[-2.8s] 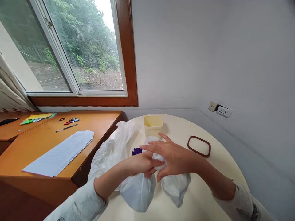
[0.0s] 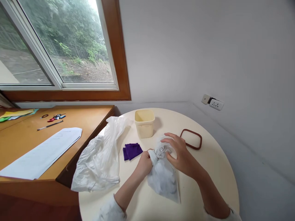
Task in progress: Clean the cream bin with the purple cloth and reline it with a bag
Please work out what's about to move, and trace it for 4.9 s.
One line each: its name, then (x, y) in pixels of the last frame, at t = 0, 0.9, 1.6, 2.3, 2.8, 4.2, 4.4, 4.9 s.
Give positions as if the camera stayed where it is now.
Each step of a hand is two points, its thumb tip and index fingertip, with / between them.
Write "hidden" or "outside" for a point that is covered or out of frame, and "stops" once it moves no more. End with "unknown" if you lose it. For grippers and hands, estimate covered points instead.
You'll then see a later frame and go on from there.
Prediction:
filled white plastic trash bag: (163, 174) (170, 171) (161, 172) (165, 172) (166, 168) (169, 174) (166, 172) (169, 177)
left hand: (161, 157)/(162, 158) (169, 156)/(170, 156) (156, 158)/(161, 155) (157, 158)/(161, 162) (163, 156)/(162, 157) (165, 157)/(159, 161) (160, 153)/(159, 161) (163, 155)/(157, 161)
right hand: (170, 153)/(161, 145) (165, 149)/(166, 147) (155, 156)/(153, 153) (163, 153)/(162, 155) (166, 151)/(161, 149) (163, 153)/(157, 150) (162, 151)/(156, 145) (164, 151)/(164, 156)

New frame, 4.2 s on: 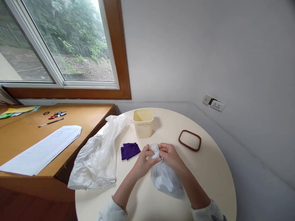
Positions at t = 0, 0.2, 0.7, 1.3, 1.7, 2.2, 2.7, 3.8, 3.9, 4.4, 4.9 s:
filled white plastic trash bag: (165, 176) (162, 174) (165, 179) (162, 171) (165, 177) (164, 171) (163, 173) (160, 173) stops
left hand: (162, 158)/(156, 162) (156, 154)/(155, 163) (160, 156)/(153, 162) (150, 148)/(153, 155) (158, 155)/(152, 160) (143, 143)/(147, 144) (160, 160)/(159, 145) (158, 154)/(156, 144) (158, 155)/(156, 144) (158, 154)/(156, 144) (156, 152)/(154, 143)
right hand: (160, 155)/(154, 151) (160, 153)/(153, 146) (162, 153)/(161, 157) (163, 151)/(164, 155) (163, 154)/(165, 157) (159, 153)/(156, 146) (157, 151)/(155, 148) (165, 145)/(163, 143) (166, 145)/(163, 142) (165, 145)/(163, 143) (163, 151)/(157, 143)

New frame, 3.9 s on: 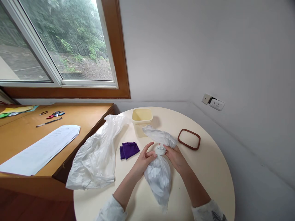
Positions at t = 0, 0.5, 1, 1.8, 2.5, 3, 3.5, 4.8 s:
filled white plastic trash bag: (159, 173) (158, 173) (157, 171) (161, 171) (168, 140) (168, 129) (167, 122) (167, 122)
purple cloth: (130, 150) (130, 150) (130, 150) (130, 150) (130, 150) (130, 150) (130, 150) (148, 151)
left hand: (157, 154)/(154, 143) (157, 154)/(154, 143) (154, 151)/(152, 142) (151, 150)/(154, 150) (146, 149)/(148, 151) (146, 149)/(148, 151) (141, 150)/(136, 161) (123, 147)/(119, 157)
right hand: (164, 144)/(161, 141) (164, 145)/(161, 142) (161, 151)/(156, 142) (165, 153)/(161, 154) (173, 125)/(170, 124) unknown

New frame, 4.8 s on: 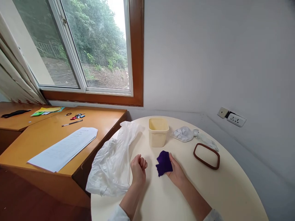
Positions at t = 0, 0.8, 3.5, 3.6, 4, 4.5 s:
cream plastic bin: (158, 132) (157, 133) (177, 172) (179, 174) (179, 172) (183, 178)
purple cloth: (164, 163) hidden hidden hidden (181, 195) hidden
left hand: (142, 155)/(137, 165) (146, 157)/(141, 167) (175, 198)/(161, 156) (175, 198)/(162, 157) (176, 196)/(163, 158) (181, 200)/(170, 166)
right hand: (169, 154)/(161, 156) (159, 134)/(158, 131) unknown

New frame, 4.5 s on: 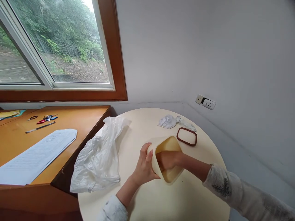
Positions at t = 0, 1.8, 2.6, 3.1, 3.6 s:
cream plastic bin: (166, 158) (160, 144) (160, 139) (158, 144) (159, 148)
purple cloth: hidden (155, 155) (153, 145) (156, 156) (154, 150)
left hand: (165, 176)/(153, 150) (162, 165)/(142, 139) (155, 153)/(144, 139) (154, 154)/(144, 139) (156, 155)/(148, 140)
right hand: (161, 168)/(160, 167) (157, 162)/(154, 161) (152, 152)/(151, 151) (160, 155)/(161, 162) (157, 155)/(156, 155)

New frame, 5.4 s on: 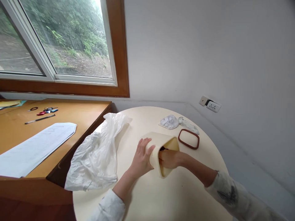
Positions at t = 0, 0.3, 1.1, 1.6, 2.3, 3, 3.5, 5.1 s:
cream plastic bin: (161, 153) (161, 150) (157, 138) (153, 141) (155, 142) (153, 140) (150, 140) (144, 137)
purple cloth: hidden hidden (150, 147) (155, 152) (149, 143) (181, 141) (156, 121) (152, 144)
left hand: (155, 159)/(155, 145) (156, 160)/(151, 140) (151, 150)/(139, 136) (149, 150)/(139, 133) (149, 151)/(142, 135) (154, 156)/(140, 132) (152, 154)/(138, 133) (148, 152)/(132, 131)

